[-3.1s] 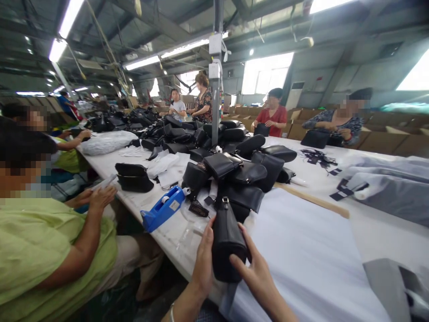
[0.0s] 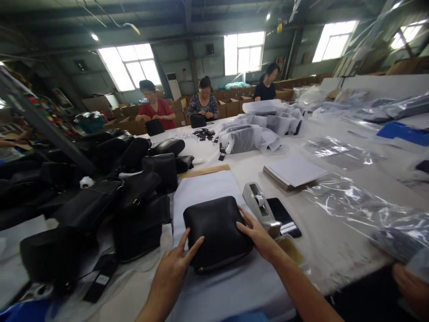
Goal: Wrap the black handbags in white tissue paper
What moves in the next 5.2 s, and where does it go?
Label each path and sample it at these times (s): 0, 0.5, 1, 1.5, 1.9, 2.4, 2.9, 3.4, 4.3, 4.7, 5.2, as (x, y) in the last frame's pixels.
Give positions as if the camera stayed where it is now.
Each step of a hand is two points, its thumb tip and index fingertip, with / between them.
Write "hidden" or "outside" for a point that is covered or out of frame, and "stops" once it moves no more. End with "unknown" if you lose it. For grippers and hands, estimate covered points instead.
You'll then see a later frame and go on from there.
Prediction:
white tissue paper sheet: (221, 246) (221, 246) (221, 246) (221, 246) (221, 246) (205, 210) (213, 244) (215, 230) (211, 236) (212, 245) (214, 258)
left hand: (177, 259)/(202, 238) (188, 258)/(201, 239) (218, 246)/(216, 226) (215, 247)/(215, 226) (216, 248)/(215, 227) (216, 247)/(214, 227) (192, 191)/(191, 170) (196, 236)/(203, 234) (220, 264)/(222, 244) (221, 264)/(222, 244) (221, 265)/(220, 241)
right hand: (238, 221)/(238, 206) (266, 231)/(262, 223) (280, 258)/(283, 252) (221, 188)/(222, 189) (213, 181)/(213, 176) (214, 176)/(213, 177) (225, 192)/(221, 191) (228, 225)/(211, 214) (256, 310)/(249, 287) (252, 316)/(250, 300) (249, 299)/(248, 298)

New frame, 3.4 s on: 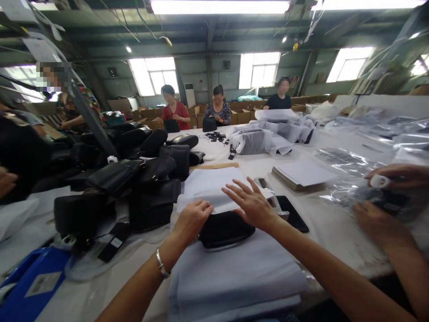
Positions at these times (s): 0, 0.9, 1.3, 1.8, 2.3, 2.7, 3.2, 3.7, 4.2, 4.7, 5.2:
white tissue paper sheet: (225, 210) (219, 219) (219, 227) (221, 238) (222, 218) (222, 211) (216, 210) (216, 208) (218, 206) (222, 211) (218, 212)
left hand: (206, 212)/(213, 212) (226, 243)/(230, 225) (228, 242)/(229, 224) (229, 239)/(228, 221) (228, 246)/(227, 224) (214, 231)/(225, 228) (210, 225)/(214, 224) (213, 218)/(214, 215) (213, 217)/(219, 207) (224, 223)/(230, 214) (223, 224)/(229, 213)
right hand: (237, 205)/(224, 190) (261, 284)/(254, 263) (256, 292)/(254, 279) (254, 273)/(253, 275) (245, 224)/(244, 226) (239, 231)/(235, 221) (240, 219)/(239, 217) (235, 215)/(236, 210) (233, 214)/(240, 208) (259, 198)/(257, 192) (297, 219)/(296, 221)

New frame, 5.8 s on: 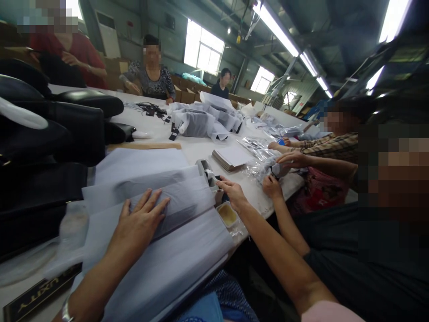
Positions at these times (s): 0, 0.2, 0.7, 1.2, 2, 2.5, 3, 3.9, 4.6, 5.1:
strip of clear tape: hidden (220, 181) (221, 199) (227, 200) (180, 175) (178, 187) stops
strip of clear tape: hidden hidden hidden hidden hidden hidden (222, 179) (222, 204) (137, 191) (147, 195)
left hand: (159, 212)/(168, 199) (160, 212)/(168, 200) (160, 212)/(168, 200) (161, 212)/(168, 199) (157, 213)/(169, 199) (157, 213)/(169, 199) (152, 213)/(169, 199) (156, 210)/(165, 193) (135, 201)/(131, 180) (137, 200)/(132, 181)
right hand: (217, 182)/(216, 184) (224, 184)/(223, 184) (226, 197)/(225, 201) (235, 200)/(230, 199) (180, 187)/(184, 179) (218, 179)/(218, 183) (227, 184)/(223, 185) (229, 199)/(224, 199) (144, 199)/(148, 195) (149, 187)/(158, 177)

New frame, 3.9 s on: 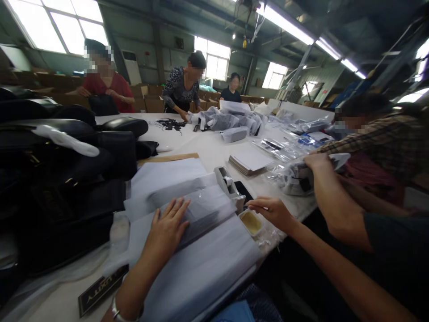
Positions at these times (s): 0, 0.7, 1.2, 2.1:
black leather handbag: (182, 209) (182, 209) (182, 209) (195, 211)
white tissue paper sheet: (180, 209) (179, 218) (178, 217) (188, 208)
strip of clear tape: (244, 211) (166, 201) (173, 204) hidden
left hand: (183, 218)/(189, 201) (165, 210)/(160, 191) (166, 210)/(161, 192) (190, 207)/(186, 186)
right hand: (251, 207)/(246, 206) (172, 208)/(175, 204) (175, 197)/(181, 187) (212, 229)/(204, 230)

